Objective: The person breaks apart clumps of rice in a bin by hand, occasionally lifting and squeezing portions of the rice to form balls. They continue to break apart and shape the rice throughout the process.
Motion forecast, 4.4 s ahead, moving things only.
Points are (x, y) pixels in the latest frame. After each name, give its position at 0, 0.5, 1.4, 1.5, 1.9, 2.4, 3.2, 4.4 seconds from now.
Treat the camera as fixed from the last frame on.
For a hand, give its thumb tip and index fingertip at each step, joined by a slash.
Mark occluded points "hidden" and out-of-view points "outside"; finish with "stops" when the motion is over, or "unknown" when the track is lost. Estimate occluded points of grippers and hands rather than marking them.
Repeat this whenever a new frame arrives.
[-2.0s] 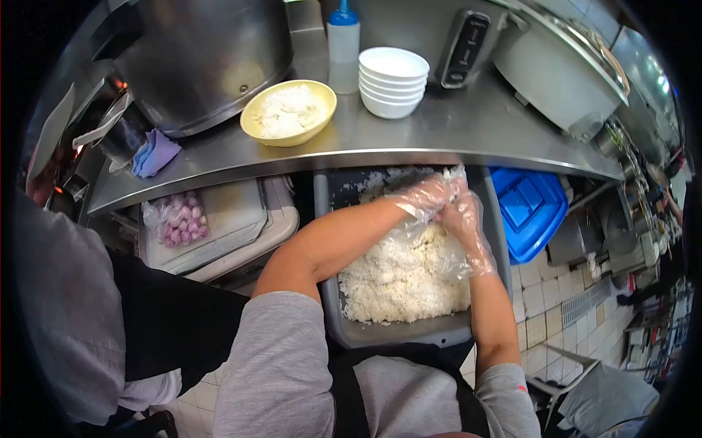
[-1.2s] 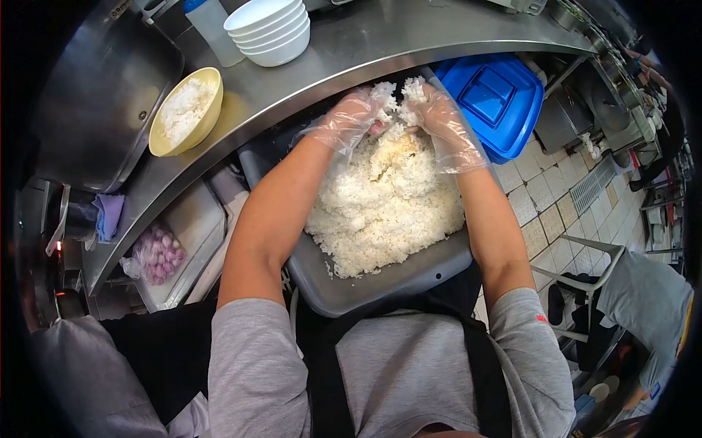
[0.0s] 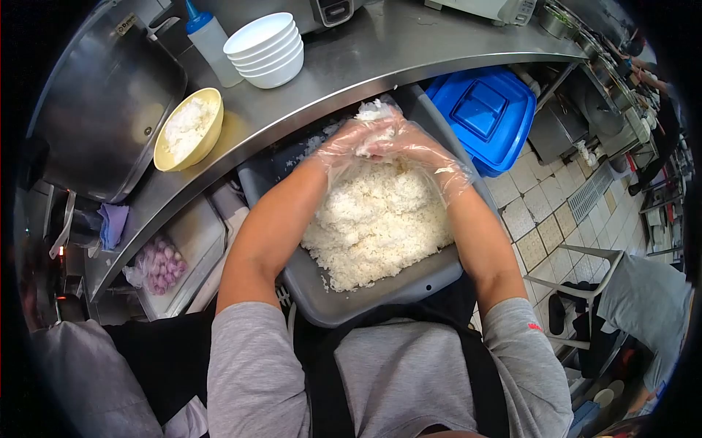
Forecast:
cooked white rice: (378, 208) (374, 209) (376, 211) (376, 211) (373, 211) (375, 212) (371, 241) (357, 240)
left hand: (392, 119)/(392, 125) (393, 106)/(393, 105) (391, 116)/(388, 110) (386, 115)/(379, 110) (379, 109)/(379, 116) (375, 109)/(383, 115) (360, 121)/(378, 127) (384, 136)/(382, 136)
right hand: (371, 150)/(383, 115) (372, 129)/(380, 97) (386, 123)/(387, 112) (386, 124)/(388, 110) (372, 131)/(375, 102) (370, 141)/(366, 119) (365, 162)/(375, 122) (370, 186)/(381, 137)

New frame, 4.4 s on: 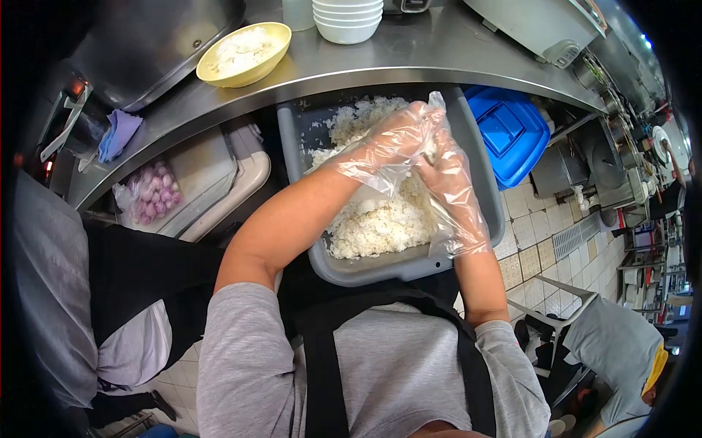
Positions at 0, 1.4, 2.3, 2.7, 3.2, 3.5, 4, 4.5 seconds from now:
cooked white rice: (384, 203) (398, 185) (388, 189) (397, 188) (402, 188) (399, 191) (399, 192) (404, 187)
left hand: (439, 115)/(431, 117) (427, 113)/(430, 118) (444, 106)/(440, 99) (431, 93)/(429, 92) (423, 85)/(424, 99) (443, 104)/(438, 116) (434, 104)/(433, 114) (426, 98)/(422, 117)
right hand: (411, 155)/(432, 116) (438, 121)/(426, 104) (428, 113)/(431, 96) (424, 109)/(426, 94) (419, 121)/(425, 86) (414, 123)/(419, 101) (429, 112)/(424, 104) (434, 121)/(431, 99)

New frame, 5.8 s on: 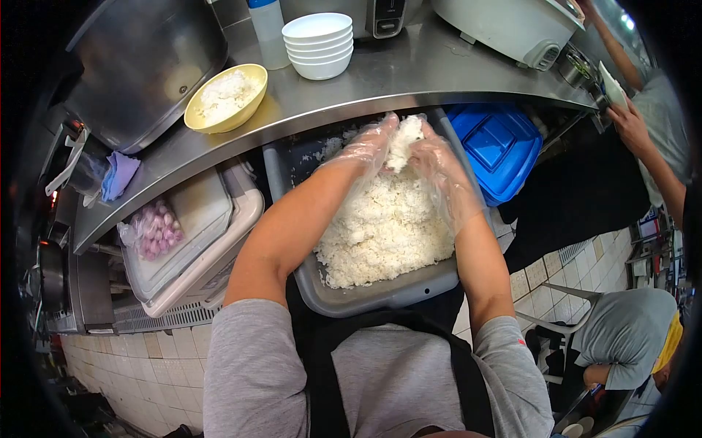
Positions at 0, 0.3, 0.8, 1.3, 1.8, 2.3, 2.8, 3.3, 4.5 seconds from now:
cooked white rice: (386, 217) (380, 219) (385, 222) (390, 223) (388, 224) (388, 225) (384, 220) (387, 223) (389, 234)
left hand: (393, 117)/(398, 135) (408, 119)/(402, 129) (412, 129)/(412, 138) (419, 120)/(421, 135) (412, 132)/(407, 145) (415, 134)/(410, 142) (410, 146)/(405, 150) (413, 148)/(408, 153) (423, 218)/(435, 191)
right hand: (413, 145)/(411, 121) (380, 156)/(398, 133) (403, 144)/(409, 136) (413, 141)/(419, 130) (388, 168)/(409, 129) (409, 150)/(409, 141) (403, 152)/(410, 142) (402, 151)/(413, 141) (433, 144)/(428, 129)

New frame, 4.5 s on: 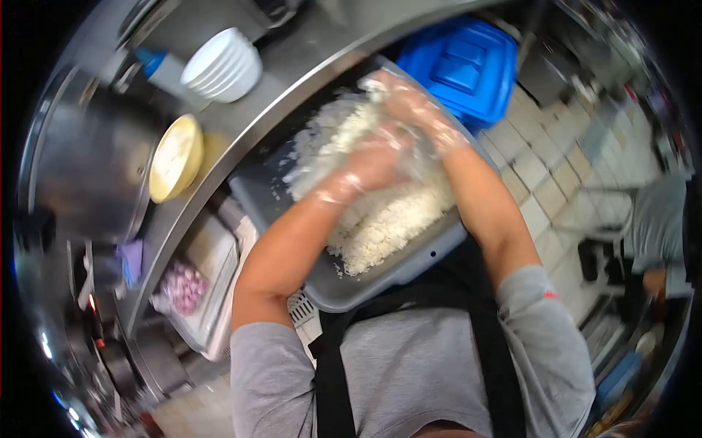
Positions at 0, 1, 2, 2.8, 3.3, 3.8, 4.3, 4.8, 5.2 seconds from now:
cooked white rice: (378, 206) (388, 173) (370, 190) (369, 198) (362, 196) (369, 199) (372, 205) stops
left hand: (405, 177)/(406, 144) (354, 123)/(347, 124) (339, 96)/(342, 94) (346, 95)/(354, 102) (357, 95)/(362, 95) (351, 98)/(357, 103) (350, 93)/(361, 103) (379, 109)/(378, 130) (372, 101)/(380, 118)
right hand: (385, 96)/(375, 83) (368, 108)/(363, 115) (352, 104)/(354, 88) (353, 112)/(349, 89) (344, 123)/(339, 102) (362, 108)/(363, 96) (346, 164)/(358, 100) (360, 140)/(365, 134) (370, 125)/(372, 125)

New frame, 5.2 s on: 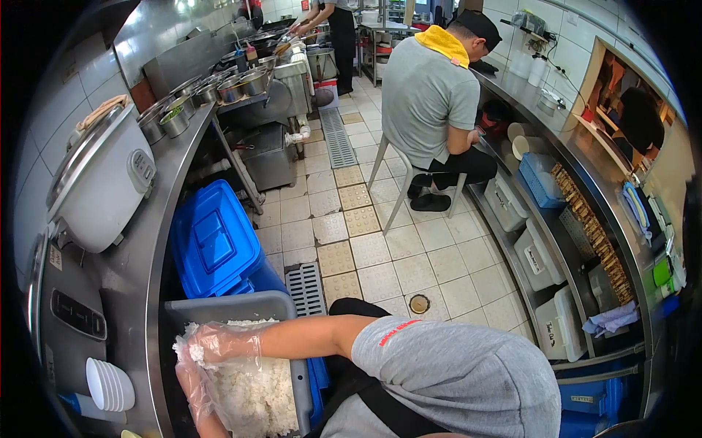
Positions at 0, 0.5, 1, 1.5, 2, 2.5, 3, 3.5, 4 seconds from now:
left hand: (181, 344)/(197, 345) (188, 354)/(184, 350) (196, 368)/(188, 368) (268, 415)/(243, 379) (218, 416)/(189, 394) (214, 392)/(182, 390) (196, 382)/(183, 368) (237, 392)/(200, 368) (224, 379)/(203, 368)
right hand: (197, 355)/(199, 353) (204, 348)/(199, 342) (204, 340)/(197, 326) (203, 349)/(195, 338) (198, 345)/(197, 337) (212, 351)/(214, 347) (198, 369)/(195, 360) (237, 381)/(223, 376) (229, 372)/(207, 354)

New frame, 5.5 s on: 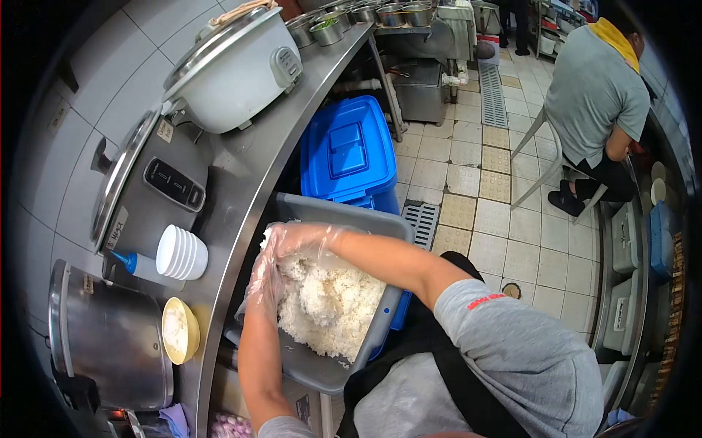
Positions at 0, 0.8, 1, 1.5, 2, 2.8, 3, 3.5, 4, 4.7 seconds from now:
right hand: (277, 259)/(274, 256) (276, 248)/(280, 233) (281, 253)/(279, 234) (276, 251)/(270, 249) (276, 241)/(277, 228) (274, 234)/(276, 237) (277, 234)/(275, 224) (277, 271)/(267, 239) (280, 249)/(277, 244) (282, 272)/(270, 238)

